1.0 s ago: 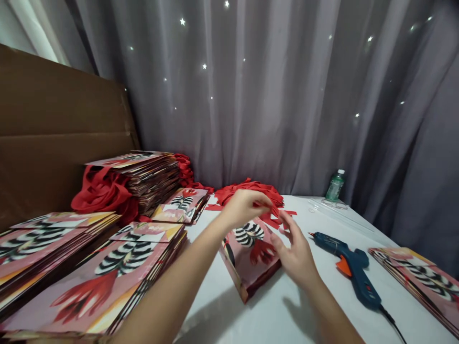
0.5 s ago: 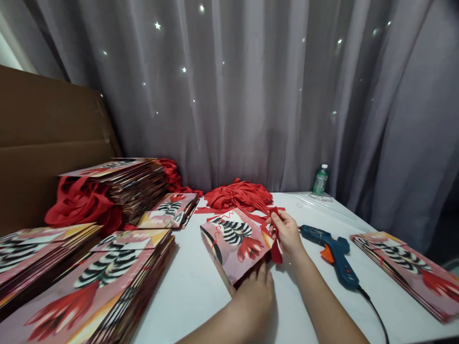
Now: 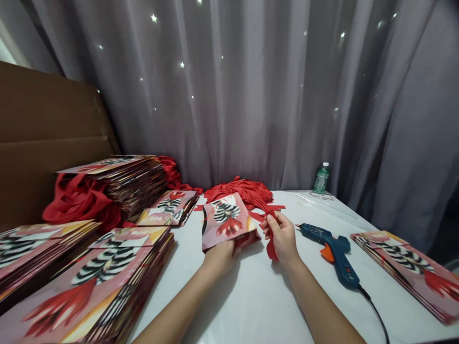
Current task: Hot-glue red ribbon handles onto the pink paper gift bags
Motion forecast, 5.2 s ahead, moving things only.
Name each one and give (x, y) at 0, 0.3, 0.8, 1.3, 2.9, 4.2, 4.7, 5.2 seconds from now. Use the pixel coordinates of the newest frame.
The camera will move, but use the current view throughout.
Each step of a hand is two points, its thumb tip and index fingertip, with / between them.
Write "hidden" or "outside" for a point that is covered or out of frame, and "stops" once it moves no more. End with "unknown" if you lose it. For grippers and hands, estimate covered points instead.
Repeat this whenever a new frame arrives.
pink paper gift bag: (227, 222) (220, 212) (220, 213) (225, 213) (221, 209) (215, 219) (225, 221) (226, 220)
red ribbon handle: (270, 243) (264, 233) (271, 245) (273, 246) (244, 248) (245, 272) stops
left hand: (244, 243)/(240, 238) (235, 222)/(234, 227) (236, 225)/(235, 230) (240, 230)/(236, 235) (229, 227)/(221, 224) (237, 226)/(234, 219) (234, 231)/(239, 230) (236, 234)/(240, 238)
right hand: (267, 214)/(265, 222) (245, 238)/(244, 244) (242, 246)/(243, 256) (244, 249)/(245, 260) (246, 251)/(256, 263) (244, 238)/(245, 245) (245, 244)/(250, 255) (244, 246)/(249, 257)

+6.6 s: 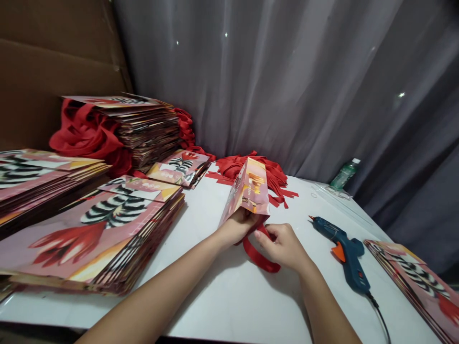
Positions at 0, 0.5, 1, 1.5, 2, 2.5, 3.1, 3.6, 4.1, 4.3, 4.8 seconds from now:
red ribbon handle: (258, 261) (252, 269) (252, 269) (252, 269) (252, 269) (252, 269) (252, 269) (245, 250) (247, 257) (247, 258) (246, 261)
right hand: (255, 232)/(267, 248) (272, 227)/(280, 238) (283, 231)/(279, 219) (280, 236)/(284, 230) (265, 233)/(261, 233) (267, 227)/(263, 228) (261, 242)/(269, 243) (240, 269)/(245, 262) (252, 283)/(251, 287) (255, 283)/(252, 288) (254, 289)/(256, 298)

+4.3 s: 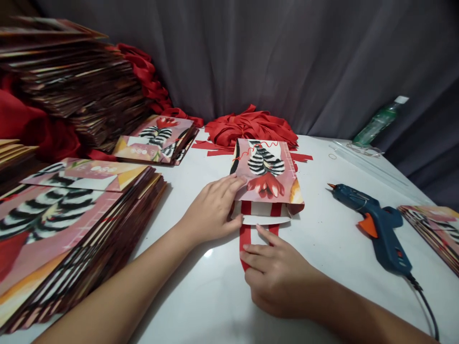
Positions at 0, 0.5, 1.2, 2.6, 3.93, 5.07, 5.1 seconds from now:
pink paper gift bag: (265, 175) (266, 176) (265, 174) (265, 174) (262, 173) (254, 168) (254, 169)
red ribbon handle: (245, 248) (244, 252) (257, 281) (259, 289) (268, 286) stops
blue hot glue gun: (379, 225) (379, 225) (379, 225) (379, 225) (379, 225) (373, 208) (377, 207)
left hand: (237, 212)/(247, 182) (238, 214)/(247, 183) (240, 211)/(247, 182) (240, 212)/(248, 183) (238, 216)/(251, 201) (231, 238)/(248, 222) (231, 238)/(248, 222)
right hand: (257, 279)/(254, 282) (256, 287)/(260, 296) (261, 268)/(271, 244) (239, 259)/(242, 231) (271, 236)/(269, 225) (365, 229)/(375, 223) (366, 229)/(378, 223)

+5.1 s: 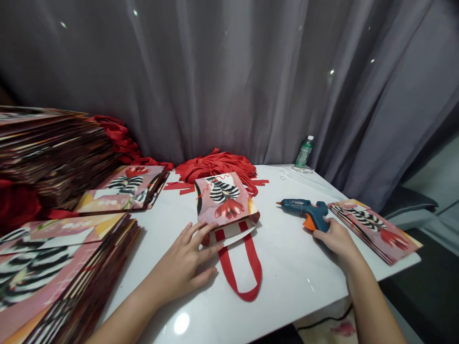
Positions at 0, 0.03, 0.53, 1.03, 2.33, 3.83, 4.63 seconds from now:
blue hot glue gun: (312, 212) (313, 210) (340, 222) (288, 253) (257, 239) (267, 239) (259, 247)
left hand: (211, 265)/(225, 246) (212, 265)/(225, 246) (213, 264)/(225, 246) (208, 269)/(226, 250) (204, 266)/(227, 247) (204, 266)/(227, 245) (205, 273)/(227, 248)
right hand: (313, 229)/(319, 224) (313, 229)/(320, 222) (340, 240)/(323, 228) (310, 282)/(281, 271) (253, 244)/(241, 255) (263, 248)/(258, 254) (251, 262)/(256, 265)

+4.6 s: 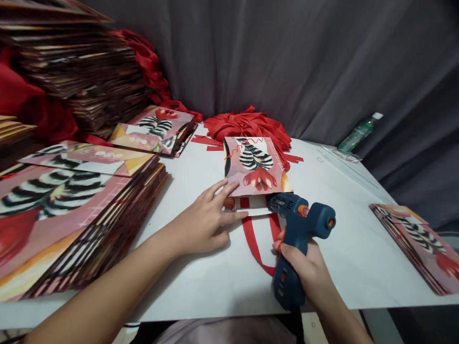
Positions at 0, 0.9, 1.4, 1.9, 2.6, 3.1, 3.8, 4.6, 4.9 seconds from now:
blue hot glue gun: (298, 229) (274, 232) (280, 227) (287, 217) (291, 219) (324, 228) (292, 224) (361, 226) (377, 227)
left hand: (223, 230)/(248, 214) (226, 235)/(250, 216) (217, 229)/(239, 218) (217, 228)/(241, 215) (217, 227)/(240, 217) (216, 227)/(240, 217) (215, 228)/(241, 218) (211, 226)/(239, 216) (208, 223)/(239, 213)
right hand: (279, 239)/(280, 242) (271, 252)/(274, 252) (280, 257)/(273, 253) (276, 237)/(273, 234) (283, 236)/(280, 238) (310, 243)/(310, 232) (284, 239)/(278, 237) unknown

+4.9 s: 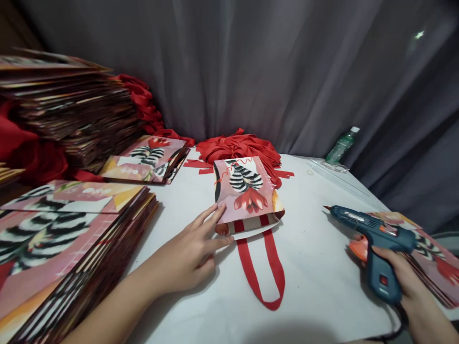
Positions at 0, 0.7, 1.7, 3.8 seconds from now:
blue hot glue gun: (377, 241) hidden (339, 216) (360, 222)
left hand: (204, 254)/(235, 240) (214, 247)/(237, 237) (219, 248)/(237, 238) (217, 251)/(240, 238)

